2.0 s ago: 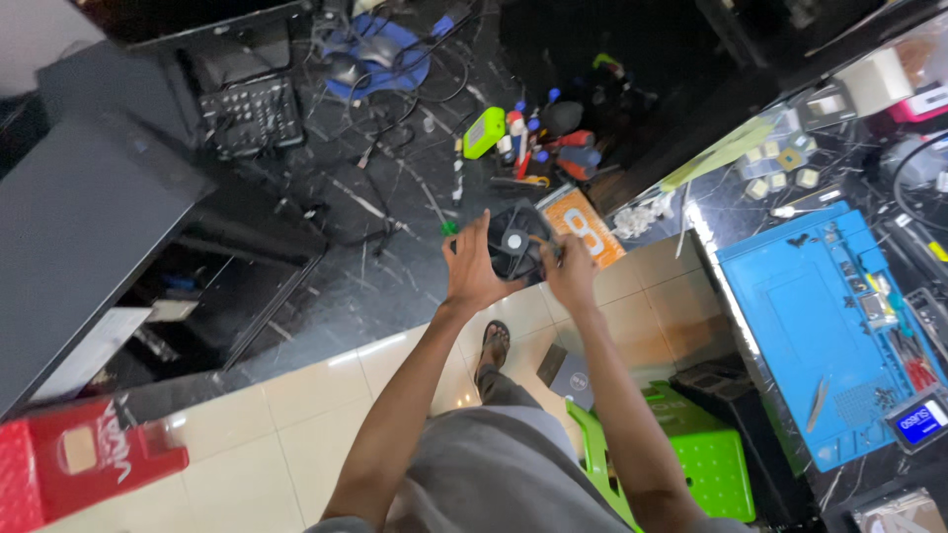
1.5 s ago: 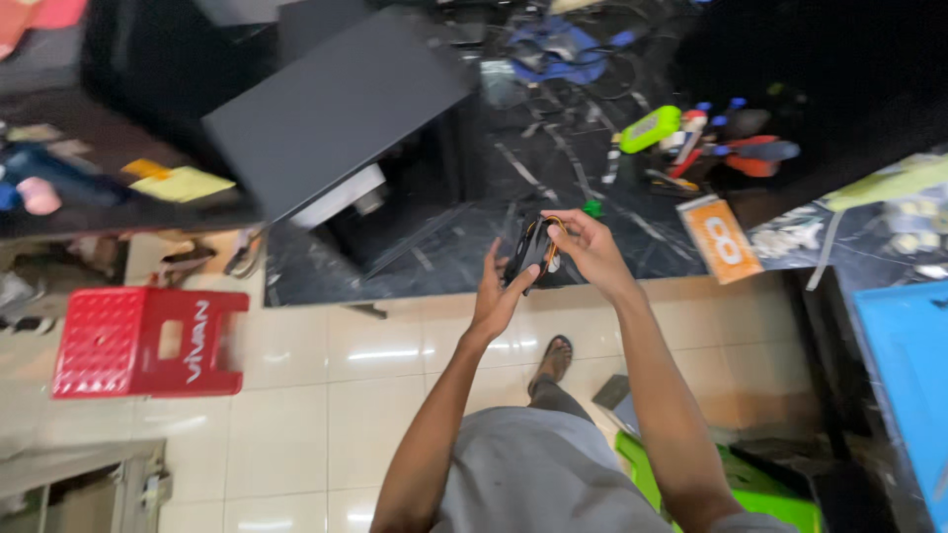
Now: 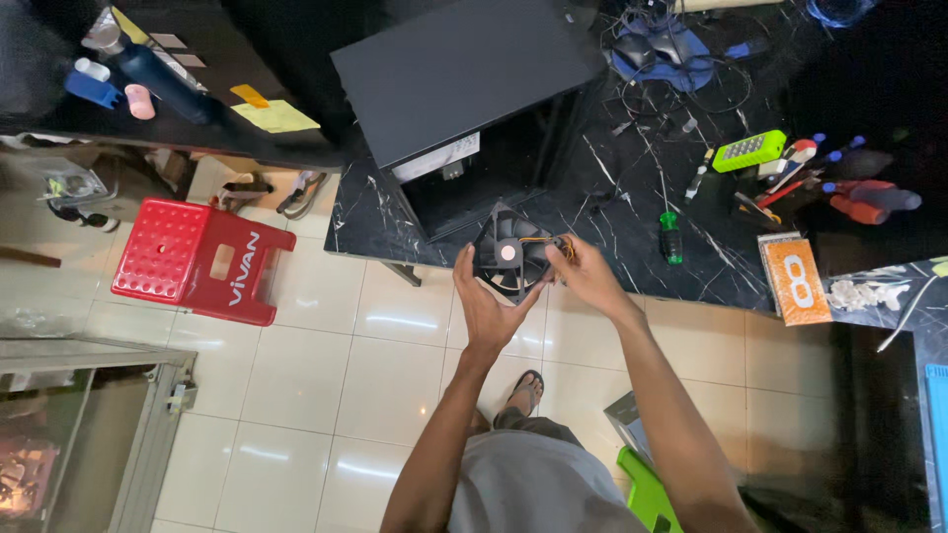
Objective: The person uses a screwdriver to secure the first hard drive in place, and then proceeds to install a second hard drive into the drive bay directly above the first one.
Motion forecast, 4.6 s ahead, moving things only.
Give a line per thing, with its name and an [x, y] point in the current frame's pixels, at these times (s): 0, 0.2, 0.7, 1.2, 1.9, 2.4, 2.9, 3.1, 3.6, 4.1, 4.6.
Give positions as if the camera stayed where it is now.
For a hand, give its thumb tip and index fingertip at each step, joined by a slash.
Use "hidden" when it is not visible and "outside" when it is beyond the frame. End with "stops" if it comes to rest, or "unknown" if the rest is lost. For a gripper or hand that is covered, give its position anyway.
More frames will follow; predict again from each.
black computer cooling fan: [508, 253] [507, 252] [500, 240] [500, 213] [491, 225] [485, 221] [483, 214] [481, 211] [483, 210] stops
left hand: [544, 295]/[472, 255] [540, 291]/[470, 255] [533, 279]/[465, 243] [434, 224]/[392, 228] [431, 232]/[403, 210] [432, 231]/[421, 220] [460, 248]/[422, 245] [448, 239]/[418, 232] [434, 239]/[414, 232] [455, 254]/[424, 241] [453, 257]/[437, 240]
right hand: [548, 259]/[544, 259] [541, 259]/[541, 253] [516, 238]/[522, 245] [521, 195]/[524, 209] [492, 204]/[517, 216] [488, 206]/[522, 207] [483, 202]/[519, 195] [483, 197]/[521, 195] [482, 196]/[520, 194] [493, 188]/[526, 182] [490, 186]/[528, 187]

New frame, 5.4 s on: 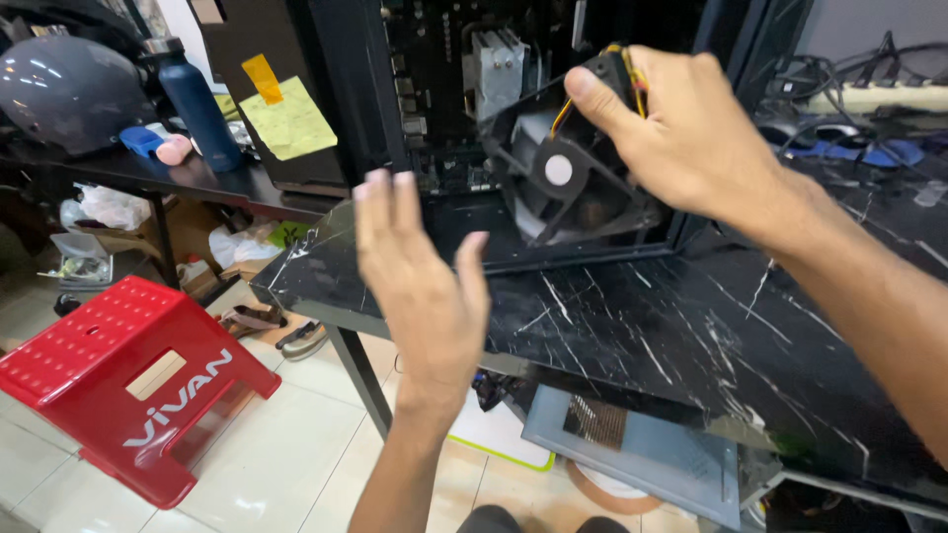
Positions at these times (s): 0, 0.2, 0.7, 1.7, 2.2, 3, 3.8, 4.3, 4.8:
black computer cooling fan: [561, 167] [556, 184] [543, 207] [543, 226] [523, 237] [468, 218] [481, 211] [529, 175] [546, 143]
left hand: [479, 236]/[402, 185] [609, 261]/[482, 132] [577, 257]/[486, 142] [524, 227]/[556, 205] [486, 241]/[551, 226] [392, 206]/[497, 187] [384, 204]/[481, 200] [530, 313]/[428, 173] [544, 259]/[430, 128]
right hand: [572, 84]/[615, 137] [567, 102]/[614, 145] [580, 87]/[577, 112] [632, 144]/[627, 104] [676, 133]/[640, 128] [565, 290]/[528, 153] [500, 298]/[497, 174] [622, 191]/[545, 231] [646, 168]/[520, 197]

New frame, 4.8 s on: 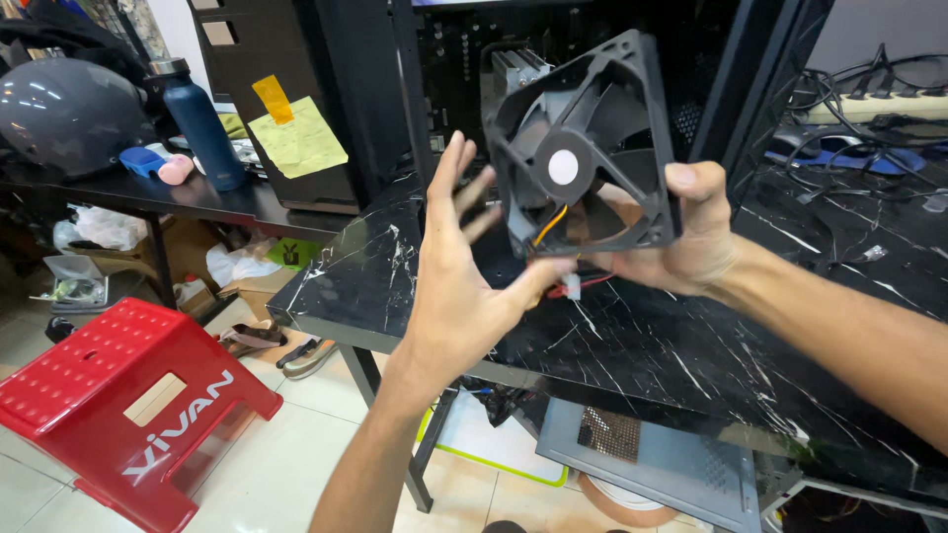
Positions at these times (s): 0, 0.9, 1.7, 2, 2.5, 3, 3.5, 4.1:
black computer cooling fan: [570, 160] [651, 197] outside outside outside outside stops
open black computer case: [585, 111] [585, 111] [585, 111] [585, 111] [585, 111] [585, 111] [579, 15] [539, 44]
left hand: [573, 274]/[457, 147] [531, 266]/[527, 217] [756, 389]/[760, 327] [874, 386]/[922, 352] [905, 384]/[923, 376] [523, 211]/[439, 157] [411, 63]/outside outside
right hand: [676, 184]/[545, 212] [653, 318]/[668, 273] [873, 396]/[912, 294] [902, 393]/outside outside [739, 223]/[861, 106] [701, 24]/outside outside

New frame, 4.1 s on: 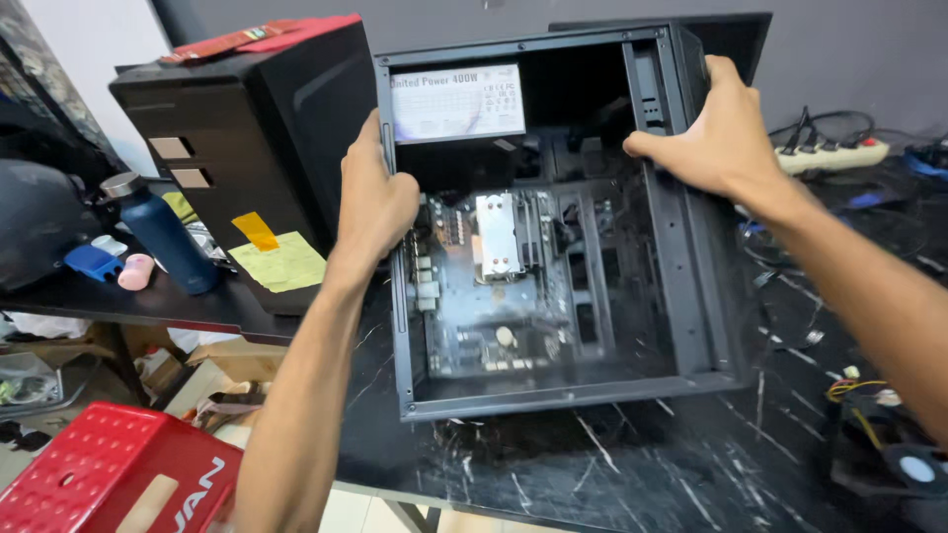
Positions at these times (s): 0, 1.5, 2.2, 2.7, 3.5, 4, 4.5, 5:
black computer cooling fan: [904, 463] [904, 463] [911, 461] outside outside [569, 132] [526, 150] [558, 180]
left hand: [387, 197]/[415, 123] [909, 270]/[904, 250] [859, 421]/[805, 386] [857, 289]/[846, 282] [782, 125]/[817, 131] [498, 153]/[499, 78] [449, 163]/[457, 158] [448, 160]/[441, 149]
right hand: [632, 149]/[687, 93] [861, 276]/[856, 260] outside outside outside [618, 116]/[606, 111] [546, 133]/[542, 143] [578, 169]/[568, 178]

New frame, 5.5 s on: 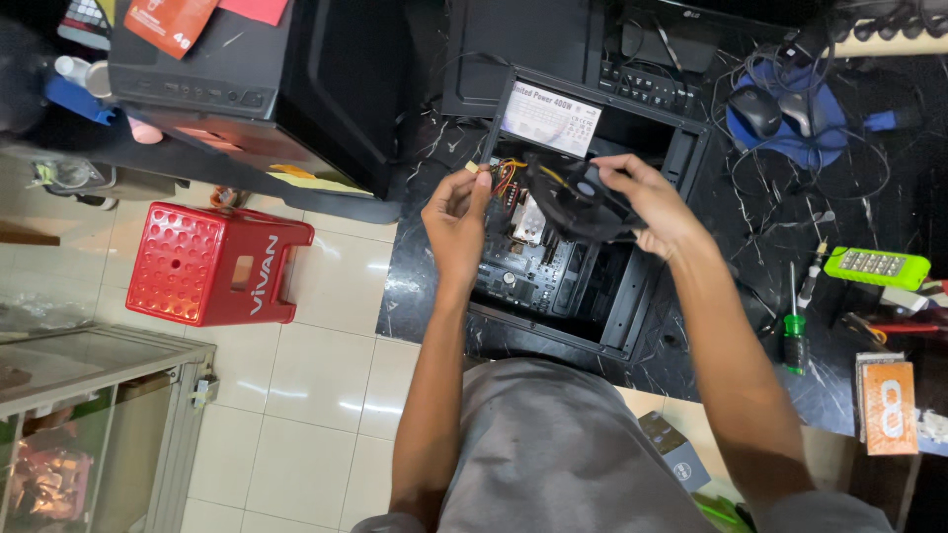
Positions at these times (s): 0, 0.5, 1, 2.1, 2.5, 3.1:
black computer cooling fan: [582, 197] [542, 230] [541, 288] [497, 301] [520, 287] [524, 276]
left hand: [490, 182]/[485, 174] [474, 218]/[464, 219] [518, 261]/[512, 246] [497, 274]/[491, 254] [497, 257]/[496, 257] [507, 280]/[503, 283]
right hand: [605, 180]/[598, 168] [593, 206]/[588, 191] [546, 222]/[517, 220] [510, 244]/[489, 247] [496, 234]/[493, 237] [493, 224]/[494, 222]

